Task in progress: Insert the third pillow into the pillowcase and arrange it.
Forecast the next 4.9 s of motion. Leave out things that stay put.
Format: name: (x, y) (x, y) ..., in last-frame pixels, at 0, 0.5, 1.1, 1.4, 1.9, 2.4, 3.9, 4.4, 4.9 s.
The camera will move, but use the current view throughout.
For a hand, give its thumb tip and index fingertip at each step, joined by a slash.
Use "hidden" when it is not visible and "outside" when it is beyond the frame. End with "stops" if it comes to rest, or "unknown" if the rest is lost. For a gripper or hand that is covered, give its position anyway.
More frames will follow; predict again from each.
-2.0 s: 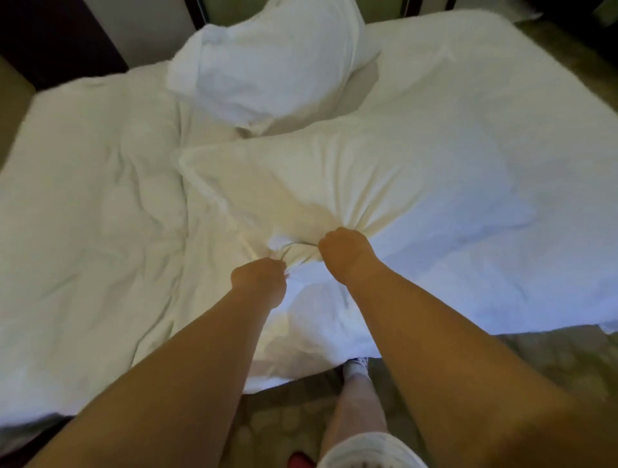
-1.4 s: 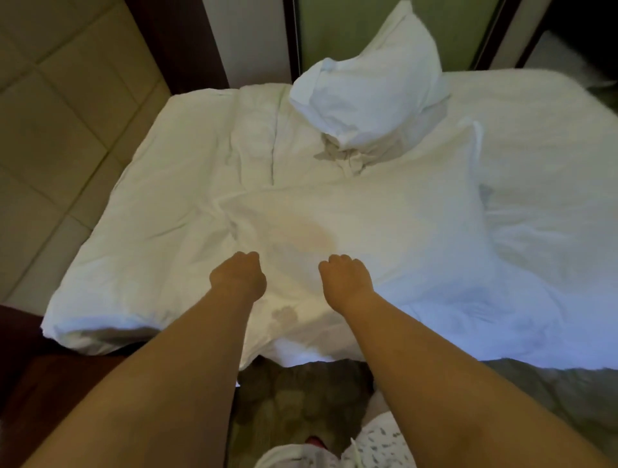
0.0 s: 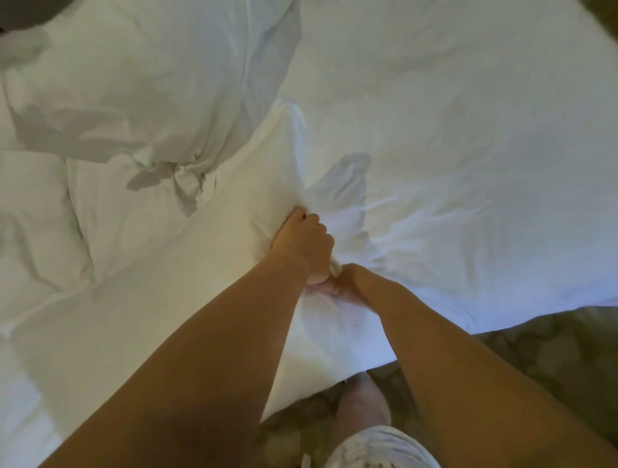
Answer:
white pillow: (198, 304) (65, 354) outside hidden outside outside outside outside outside
left hand: (332, 258)/(321, 243) (64, 373)/(81, 347) unknown
right hand: (300, 283)/(322, 289) (64, 393)/(97, 402) unknown

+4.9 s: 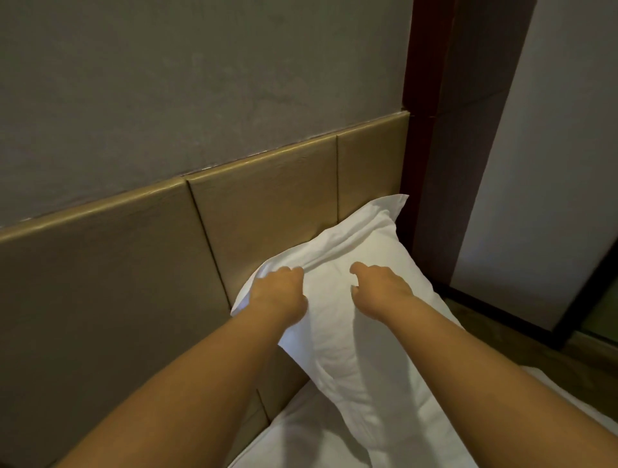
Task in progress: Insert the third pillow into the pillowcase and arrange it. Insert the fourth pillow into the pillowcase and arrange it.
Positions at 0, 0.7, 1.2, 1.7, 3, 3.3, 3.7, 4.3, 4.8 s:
left hand: (297, 288)/(296, 278) outside unknown

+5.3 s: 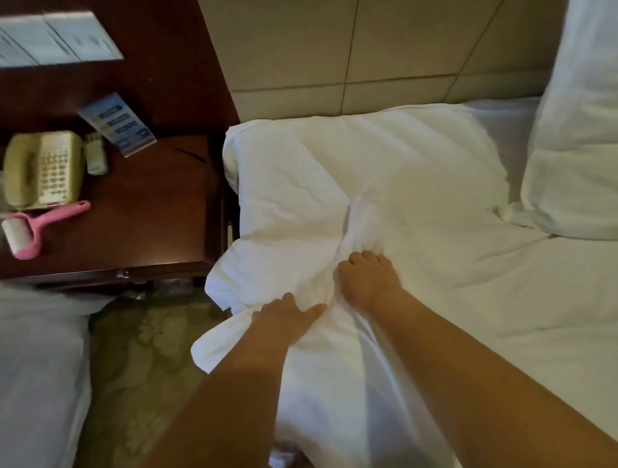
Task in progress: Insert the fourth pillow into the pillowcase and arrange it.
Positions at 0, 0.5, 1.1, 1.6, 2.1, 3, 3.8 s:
white pillow: (386, 371) (391, 381) (401, 401) (507, 392) hidden (526, 208) (336, 125)
left hand: (327, 305)/(291, 303) (334, 300)/(313, 297) (343, 304)/(336, 303) (500, 293)/(502, 318) unknown
right hand: (343, 274)/(340, 266) (326, 289)/(318, 264) (345, 295)/(353, 295) (503, 282)/(503, 269) unknown

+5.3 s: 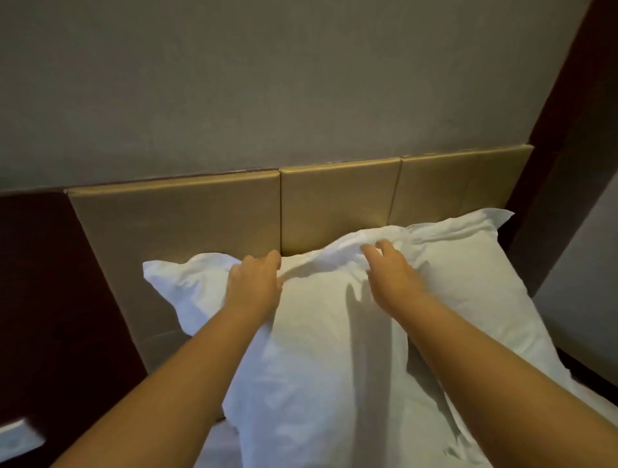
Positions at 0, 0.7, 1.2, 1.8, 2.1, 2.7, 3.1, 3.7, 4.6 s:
white pillow: (314, 371) (310, 356) (308, 358) (285, 326) (290, 335) (300, 313) (294, 317) (294, 345) (311, 354)
left hand: (281, 275)/(277, 268) (222, 244)/(216, 236) (299, 251)/(303, 235) (356, 251)/(353, 243) (370, 260)/(367, 258) (409, 239)/(405, 225) (406, 251)/(403, 235) (401, 270)/(394, 265) outside
right hand: (374, 273)/(363, 248) (282, 282)/(276, 266) (351, 275)/(346, 260) (377, 240)/(367, 226) (370, 257)/(374, 254) (411, 236)/(413, 222) (398, 232)/(400, 229) (399, 239)/(397, 234) outside

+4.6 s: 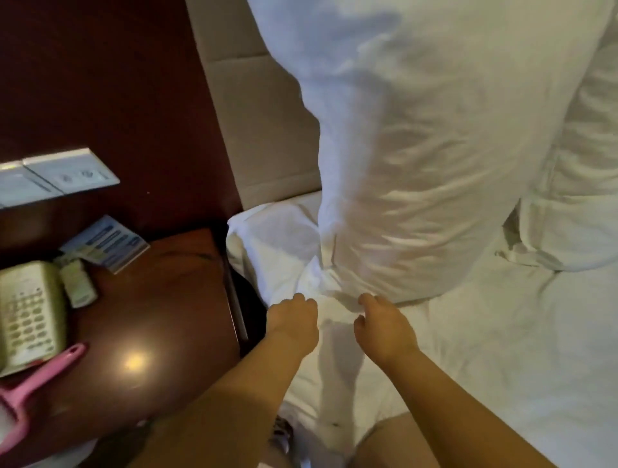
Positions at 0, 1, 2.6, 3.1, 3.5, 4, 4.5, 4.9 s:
white pillow: (435, 125) (390, 200) (381, 168) (374, 173) (395, 174) (413, 201) stops
left hand: (306, 319)/(307, 309) (322, 286)/(316, 267) (468, 275)/(467, 249) unknown
right hand: (363, 313)/(359, 302) (339, 319)/(334, 291) (455, 270)/(449, 245) (457, 260)/(451, 258) (474, 284)/(466, 278) (527, 268)/(520, 259) (496, 273)/(498, 268) (502, 286)/(507, 281)

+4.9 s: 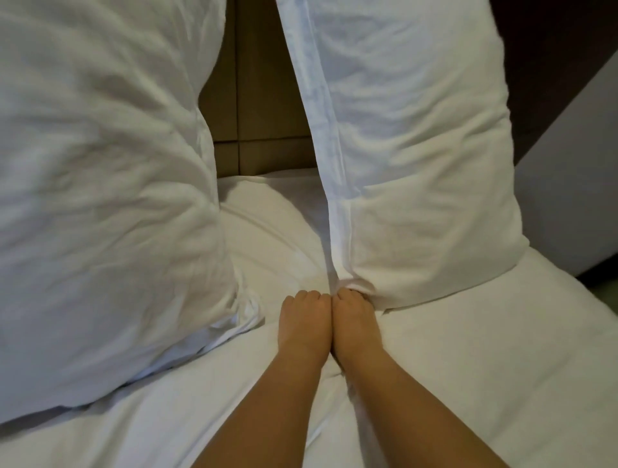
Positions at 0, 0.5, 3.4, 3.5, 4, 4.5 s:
left hand: (322, 314)/(325, 313) (276, 362)/(276, 329) unknown
right hand: (332, 344)/(329, 333) (293, 340)/(287, 329) unknown

